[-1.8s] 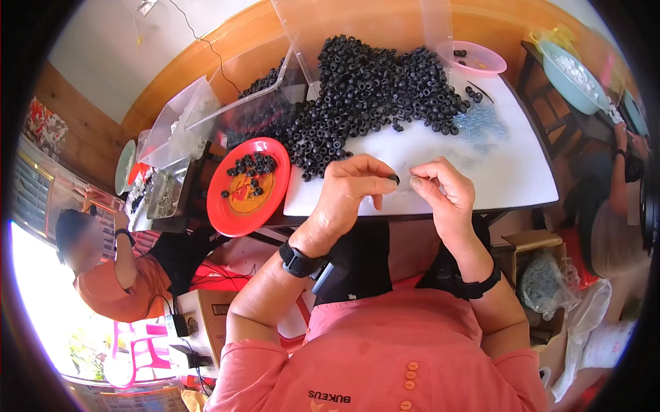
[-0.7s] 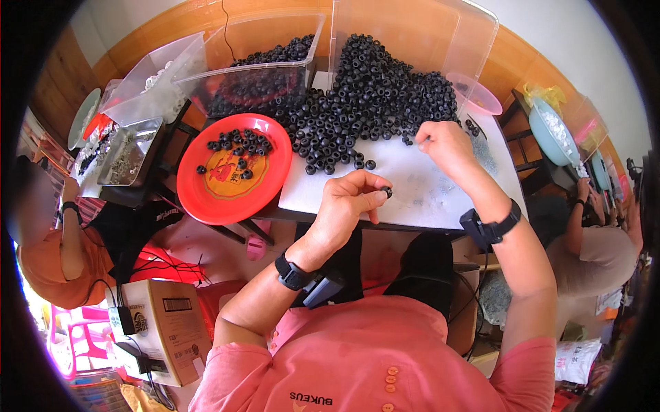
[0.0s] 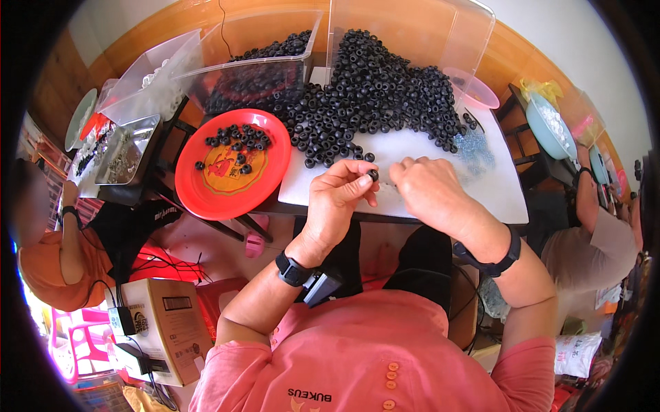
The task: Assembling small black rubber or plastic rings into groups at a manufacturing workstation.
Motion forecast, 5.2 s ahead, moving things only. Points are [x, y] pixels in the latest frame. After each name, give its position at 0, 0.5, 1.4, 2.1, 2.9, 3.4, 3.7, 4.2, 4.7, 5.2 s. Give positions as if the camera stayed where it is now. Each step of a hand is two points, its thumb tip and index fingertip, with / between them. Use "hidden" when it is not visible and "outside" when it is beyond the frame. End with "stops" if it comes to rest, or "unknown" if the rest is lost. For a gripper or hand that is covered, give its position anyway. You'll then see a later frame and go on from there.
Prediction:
small black plastic insert: [398, 159] [386, 189] [385, 188] [389, 183] hidden hidden hidden [388, 170] [386, 174] [382, 175]
left hand: [367, 176]/[373, 169] [367, 178]/[371, 169] [370, 180]/[378, 171] [375, 180]/[378, 172] [376, 181]/[380, 174] [372, 179]/[376, 171] [375, 177]/[378, 171] [381, 180]/[382, 175] stops
right hand: [408, 183]/[406, 178] [397, 189]/[397, 186] [394, 190]/[394, 188] [399, 186]/[397, 184] [393, 177]/[393, 175] [389, 175]/[390, 173] [386, 176]/[387, 175] [394, 169]/[399, 167] [390, 175]/[388, 170] [387, 176]/[383, 172]

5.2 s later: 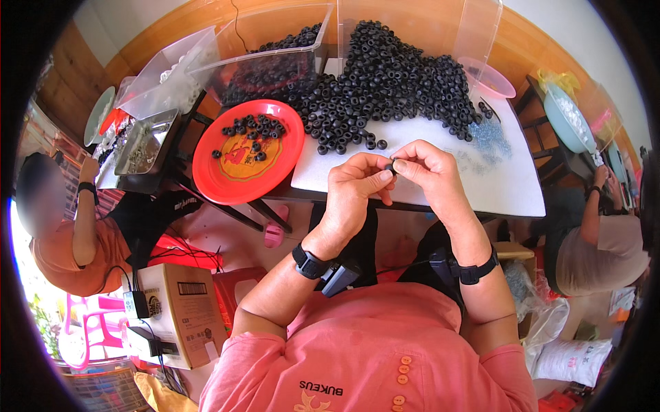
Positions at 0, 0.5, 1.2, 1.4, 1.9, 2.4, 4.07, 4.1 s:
right hand: [398, 163]/[394, 159] [402, 168]/[400, 160] [404, 173]/[403, 168] [406, 170]/[404, 166] [405, 177]/[403, 170] [403, 183]/[407, 177] stops

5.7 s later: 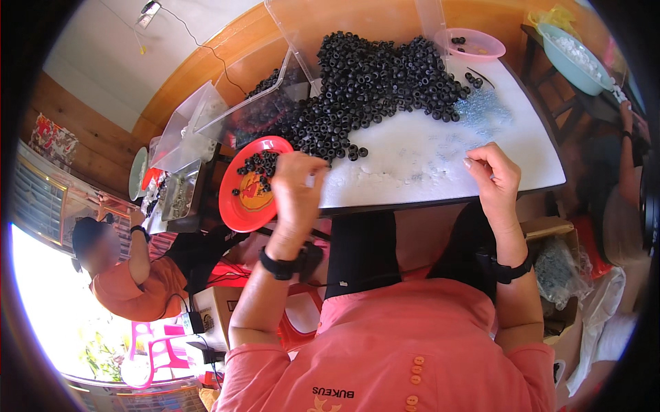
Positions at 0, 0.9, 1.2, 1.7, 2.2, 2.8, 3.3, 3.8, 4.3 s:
left hand: [321, 171]/[319, 167] [402, 173]/[400, 171] [394, 165]/[391, 164] [391, 157]/[392, 153] [378, 163]/[377, 156] [373, 181]/[396, 180] outside/[521, 405] outside [341, 399]/[393, 405]
right hand: [468, 160]/[472, 159] [440, 171]/[442, 166] [397, 154]/[397, 149] [402, 154]/[397, 142] [403, 158]/[397, 150] [415, 159]/[414, 156] [405, 166]/[407, 162] [397, 166]/[397, 162] [401, 167]/[405, 164]

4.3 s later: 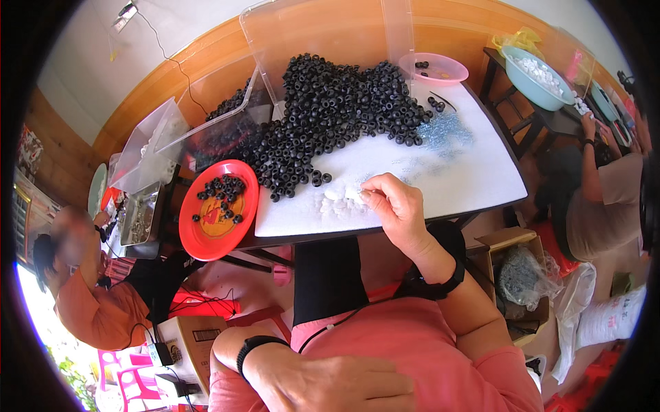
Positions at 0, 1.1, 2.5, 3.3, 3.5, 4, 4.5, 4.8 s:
black plastic ring: [327, 177] hidden [336, 214] [342, 217] [341, 219] [334, 218] [331, 216] [336, 194]
left hand: outside [324, 179]/[327, 171] [348, 219]/[349, 206] [354, 223]/[354, 208] [354, 224]/[355, 210] [349, 223]/[353, 212] [344, 217]/[347, 208] [348, 194]/[353, 188]
right hand: [368, 192]/[372, 189] [373, 190]/[376, 187] [359, 204]/[360, 200] [365, 210]/[366, 205] [365, 213]/[366, 208] [354, 211]/[365, 212] [349, 212]/[354, 211] [369, 141]/[362, 131]

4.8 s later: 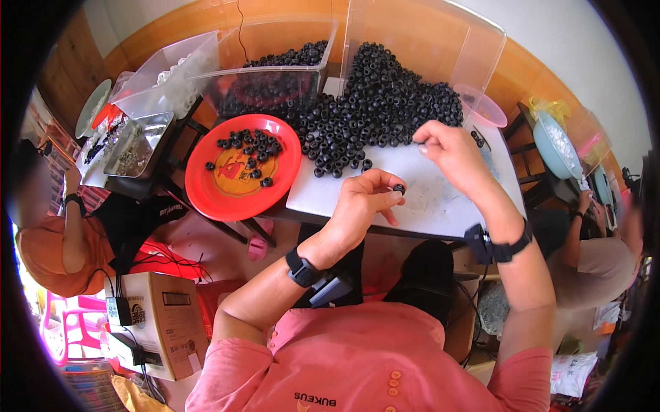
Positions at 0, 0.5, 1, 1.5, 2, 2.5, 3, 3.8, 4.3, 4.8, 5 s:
black plastic ring: [399, 190] [397, 176] [398, 179] [397, 181] [383, 202] [379, 175] [380, 172] [378, 190] [390, 197] stops
small black plastic insert: hidden hidden hidden hidden hidden hidden [381, 193] hidden hidden [410, 210] [410, 210]
left hand: [397, 192]/[401, 188] [395, 179]/[399, 171] [397, 183]/[400, 175] [397, 186]/[399, 178] [382, 208]/[387, 198] [378, 179]/[382, 171] [378, 179]/[384, 168] [378, 199]/[381, 188] [389, 206]/[390, 195] [391, 204]/[393, 196] [391, 199]/[393, 189]
right hand: [425, 150]/[420, 139] [407, 144]/[399, 114] [399, 144]/[398, 119] [377, 153]/[376, 135] [408, 146]/[409, 145] [394, 163]/[391, 158] [400, 165]/[396, 162] [410, 207]/[408, 206] [415, 209]/[412, 208] stops

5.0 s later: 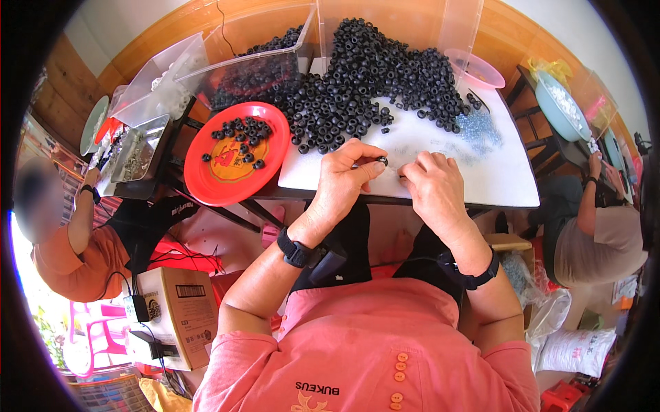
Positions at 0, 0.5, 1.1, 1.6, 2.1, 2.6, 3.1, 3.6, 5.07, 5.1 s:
black plastic ring: [382, 162] [395, 169] [392, 170] [390, 168] [392, 173] [388, 175] [395, 173] [401, 178] hidden hidden
small black plastic insert: [402, 177] [409, 169] [397, 162] [393, 161] [395, 168] hidden hidden hidden hidden hidden
left hand: [382, 168]/[384, 157] [391, 172]/[398, 161] [391, 172]/[393, 166] [388, 169]/[390, 165] [386, 172]/[388, 168] [385, 174]/[387, 170] [390, 174]/[393, 175] [396, 172]/[397, 179] [387, 152]/[390, 146] [387, 151]/[390, 146]
right hand: [411, 179]/[410, 176] [412, 172]/[416, 169] [402, 165]/[405, 162] [398, 163]/[400, 162] [406, 175]/[402, 166] [396, 184]/[400, 174] [392, 179]/[405, 170] [388, 180]/[405, 176] [434, 172]/[442, 177] [434, 172]/[441, 177]

